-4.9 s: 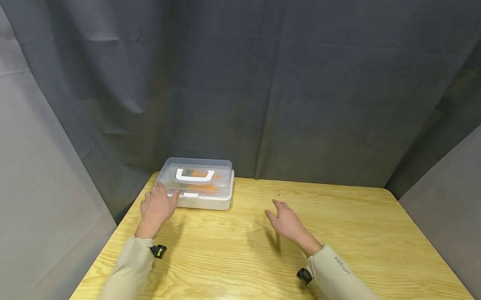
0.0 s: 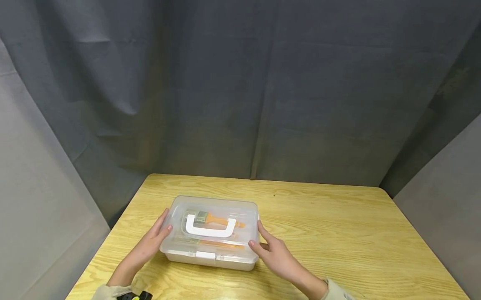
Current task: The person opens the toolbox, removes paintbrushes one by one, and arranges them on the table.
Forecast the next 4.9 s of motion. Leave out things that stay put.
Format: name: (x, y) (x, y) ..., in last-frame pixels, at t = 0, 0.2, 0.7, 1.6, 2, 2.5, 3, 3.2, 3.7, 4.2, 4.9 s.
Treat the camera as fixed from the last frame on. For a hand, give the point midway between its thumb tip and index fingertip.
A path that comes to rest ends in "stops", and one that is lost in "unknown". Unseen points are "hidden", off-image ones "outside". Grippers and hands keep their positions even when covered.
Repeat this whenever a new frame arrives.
right hand: (260, 227) (261, 227) (260, 233) (230, 274) (223, 267) (219, 260) (218, 259) (219, 260) (219, 261) (218, 266) (219, 275)

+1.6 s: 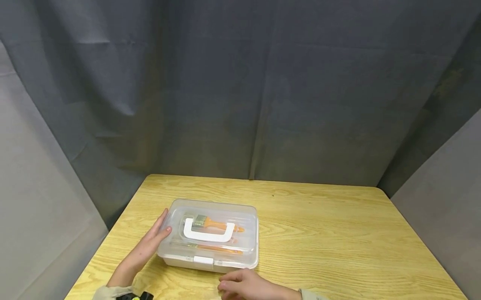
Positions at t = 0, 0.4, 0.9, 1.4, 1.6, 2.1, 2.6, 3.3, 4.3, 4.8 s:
right hand: (228, 278) (221, 271) (217, 264) (216, 263) (216, 264) (217, 265) (216, 270) (217, 279) (261, 241) (261, 245)

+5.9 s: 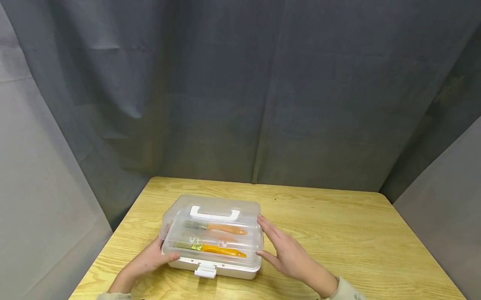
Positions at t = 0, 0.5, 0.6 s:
right hand: (264, 233) (265, 218) (265, 214)

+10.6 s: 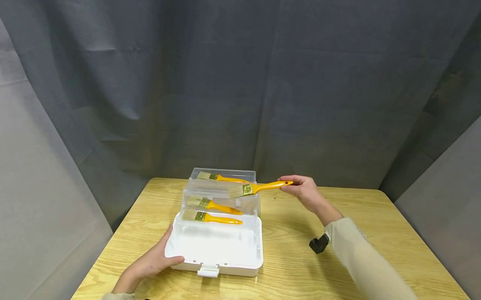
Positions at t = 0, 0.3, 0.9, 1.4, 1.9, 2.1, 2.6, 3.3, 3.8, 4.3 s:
yellow-handled paintbrush: (261, 187) (277, 195) (300, 200) (302, 206) (301, 214) (298, 217) (291, 224) (283, 224) stops
right hand: (285, 183) (301, 188) (324, 197) (324, 203) (323, 214) (319, 219) (305, 230) (293, 231) (291, 233) (291, 235)

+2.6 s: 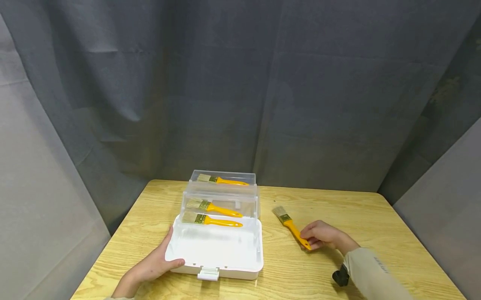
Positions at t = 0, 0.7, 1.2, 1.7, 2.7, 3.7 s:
yellow-handled paintbrush: (291, 227) (283, 226) (282, 228) stops
right hand: (305, 232) (293, 233) (291, 236) (291, 237) (279, 196) (252, 181)

